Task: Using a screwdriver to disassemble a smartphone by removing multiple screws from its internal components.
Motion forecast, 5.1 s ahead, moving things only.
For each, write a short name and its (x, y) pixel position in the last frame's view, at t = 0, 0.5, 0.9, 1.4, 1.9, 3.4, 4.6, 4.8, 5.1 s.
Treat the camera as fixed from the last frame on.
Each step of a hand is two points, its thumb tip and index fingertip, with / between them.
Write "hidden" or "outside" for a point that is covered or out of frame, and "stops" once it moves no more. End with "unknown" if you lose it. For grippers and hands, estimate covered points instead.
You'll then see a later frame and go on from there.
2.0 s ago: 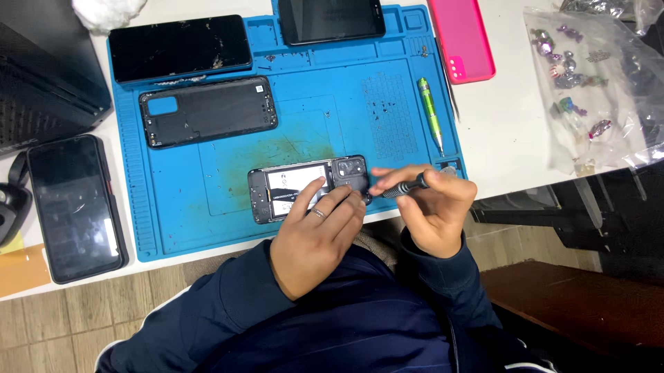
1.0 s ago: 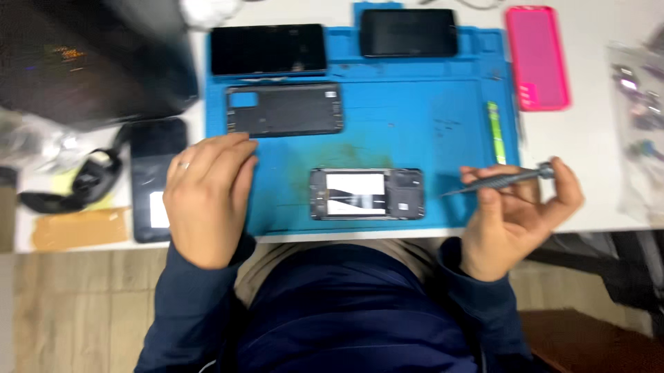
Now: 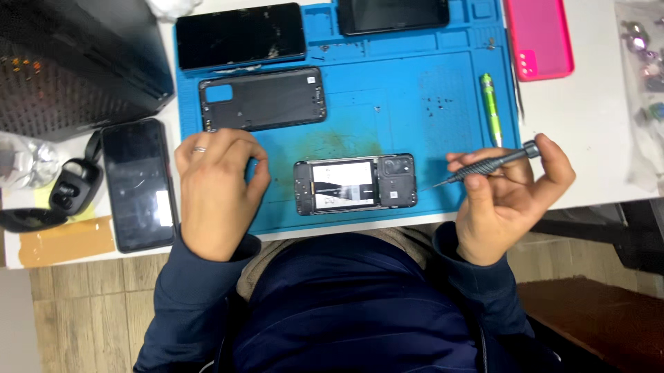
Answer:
left hand: (261, 160)/(261, 163) (357, 205)/(366, 202) (379, 199)/(385, 204) (394, 198)/(395, 202) (394, 196)/(396, 202) (391, 188)/(396, 195) (392, 195)/(394, 202) (397, 196)/(396, 203) (398, 198)/(398, 200)

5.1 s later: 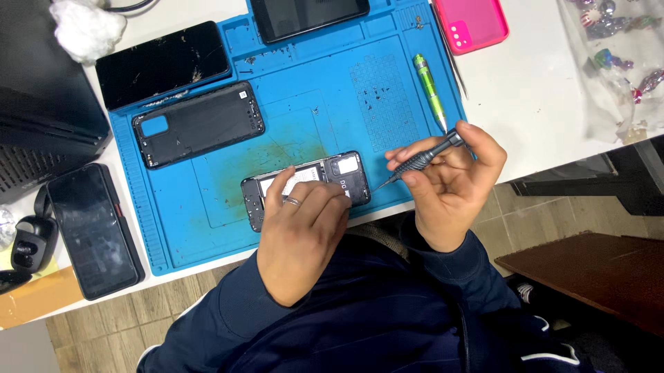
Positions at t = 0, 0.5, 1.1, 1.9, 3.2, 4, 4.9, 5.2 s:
dark grey precision screwdriver: (421, 160) (419, 159) (386, 178) (369, 191) (357, 220) (365, 204) (417, 163) (415, 165)
left hand: (345, 201)/(345, 203) (340, 217)/(344, 215) (333, 222)/(340, 213) (332, 222)/(337, 212) (334, 223)/(337, 217) (337, 227)/(341, 215) (192, 203)/(192, 192) (209, 206)/(209, 204)
right hand: (404, 171)/(459, 131) (403, 171)/(461, 129) (374, 187)/(422, 152) (362, 203)/(397, 173) (346, 227)/(373, 232) (355, 211)/(383, 191) (400, 163)/(459, 132) (398, 164)/(457, 133)

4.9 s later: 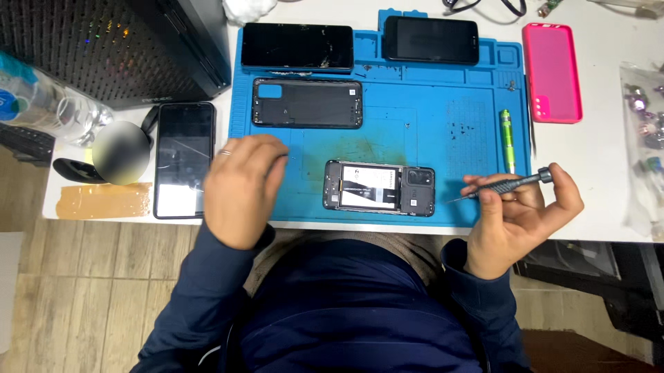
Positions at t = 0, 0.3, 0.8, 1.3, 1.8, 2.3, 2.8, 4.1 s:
dark grey precision screwdriver: (504, 186) (502, 187) (506, 188) (507, 191) (504, 190) (500, 187) (497, 186) (434, 200)
left hand: (286, 161)/(292, 152) (296, 169)/(298, 168) (314, 176)/(314, 176) (405, 208)/(406, 211) (403, 198)/(402, 209) (397, 204)/(400, 210) (398, 203)/(402, 199) (378, 212)/(404, 198)
right hand: (488, 183)/(552, 171) (486, 183)/(551, 171) (488, 185)/(552, 173) (486, 191)/(550, 175) (483, 189)/(550, 174) (479, 188)/(544, 171) (478, 188)/(544, 171) (418, 208)/(464, 190)

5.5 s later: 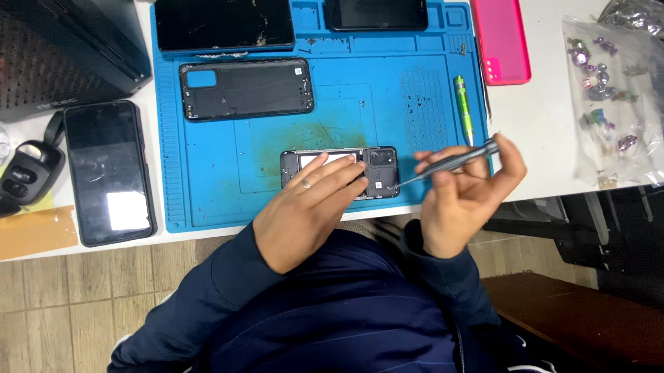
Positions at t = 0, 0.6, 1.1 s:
dark grey precision screwdriver: (450, 163) (441, 168) (486, 155)
left hand: (344, 200)/(363, 182) (359, 204)/(362, 184) (250, 162)/(277, 154)
right hand: (430, 174)/(492, 150) (432, 174)/(492, 140) (472, 161)/(539, 140)

